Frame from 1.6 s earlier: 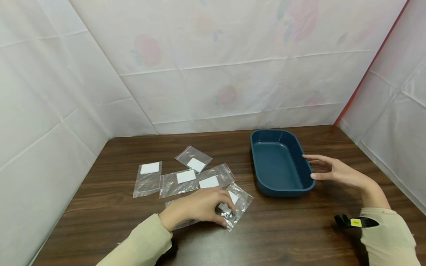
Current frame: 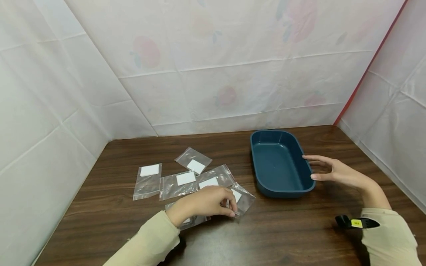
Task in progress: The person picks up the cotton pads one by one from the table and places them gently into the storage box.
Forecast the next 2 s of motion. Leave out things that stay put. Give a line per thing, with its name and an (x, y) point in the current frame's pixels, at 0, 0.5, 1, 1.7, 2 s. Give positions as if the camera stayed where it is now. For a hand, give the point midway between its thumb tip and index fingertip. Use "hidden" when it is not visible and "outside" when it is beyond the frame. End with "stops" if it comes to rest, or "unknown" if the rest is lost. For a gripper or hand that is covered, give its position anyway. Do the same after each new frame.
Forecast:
clear bag with white cotton pad: (240, 199) (236, 191) (233, 180) (238, 166) (242, 159)
left hand: (230, 216) (231, 200) (232, 183) (231, 162) (235, 154)

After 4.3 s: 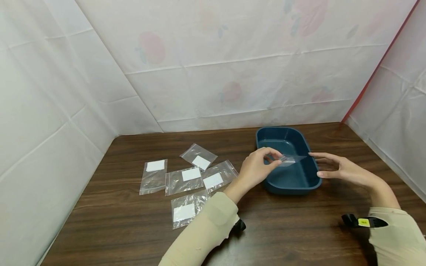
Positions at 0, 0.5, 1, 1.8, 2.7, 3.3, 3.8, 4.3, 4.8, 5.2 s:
clear bag with white cotton pad: (286, 160) (282, 167) (276, 170) stops
left hand: (277, 160) (280, 162) (272, 160) (258, 164) (237, 188) (222, 196) (211, 204) (207, 210) stops

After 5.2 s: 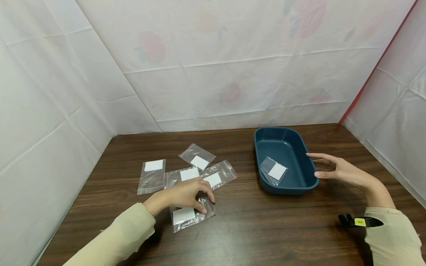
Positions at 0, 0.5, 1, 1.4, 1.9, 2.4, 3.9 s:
clear bag with white cotton pad: (192, 213) (194, 212) (195, 212) (197, 214) (202, 216) (208, 214) (230, 192)
left hand: (204, 210) (206, 210) (207, 207) (209, 206) (211, 204) (214, 201) (230, 181)

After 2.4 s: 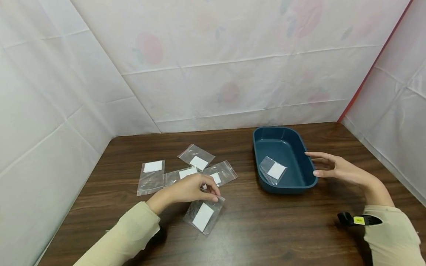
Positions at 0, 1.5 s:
clear bag with white cotton pad: (204, 214) (225, 191)
left hand: (213, 201) (229, 181)

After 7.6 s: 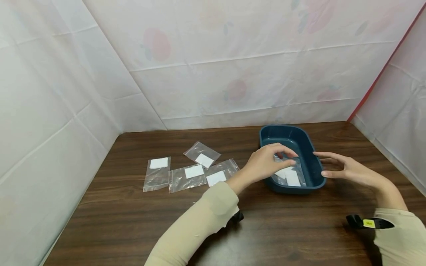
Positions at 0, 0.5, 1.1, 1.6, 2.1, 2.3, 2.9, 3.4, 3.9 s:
left hand: (292, 161) (283, 168) (262, 165) (247, 165) (240, 167) (237, 165) (236, 166) (234, 169) (229, 168)

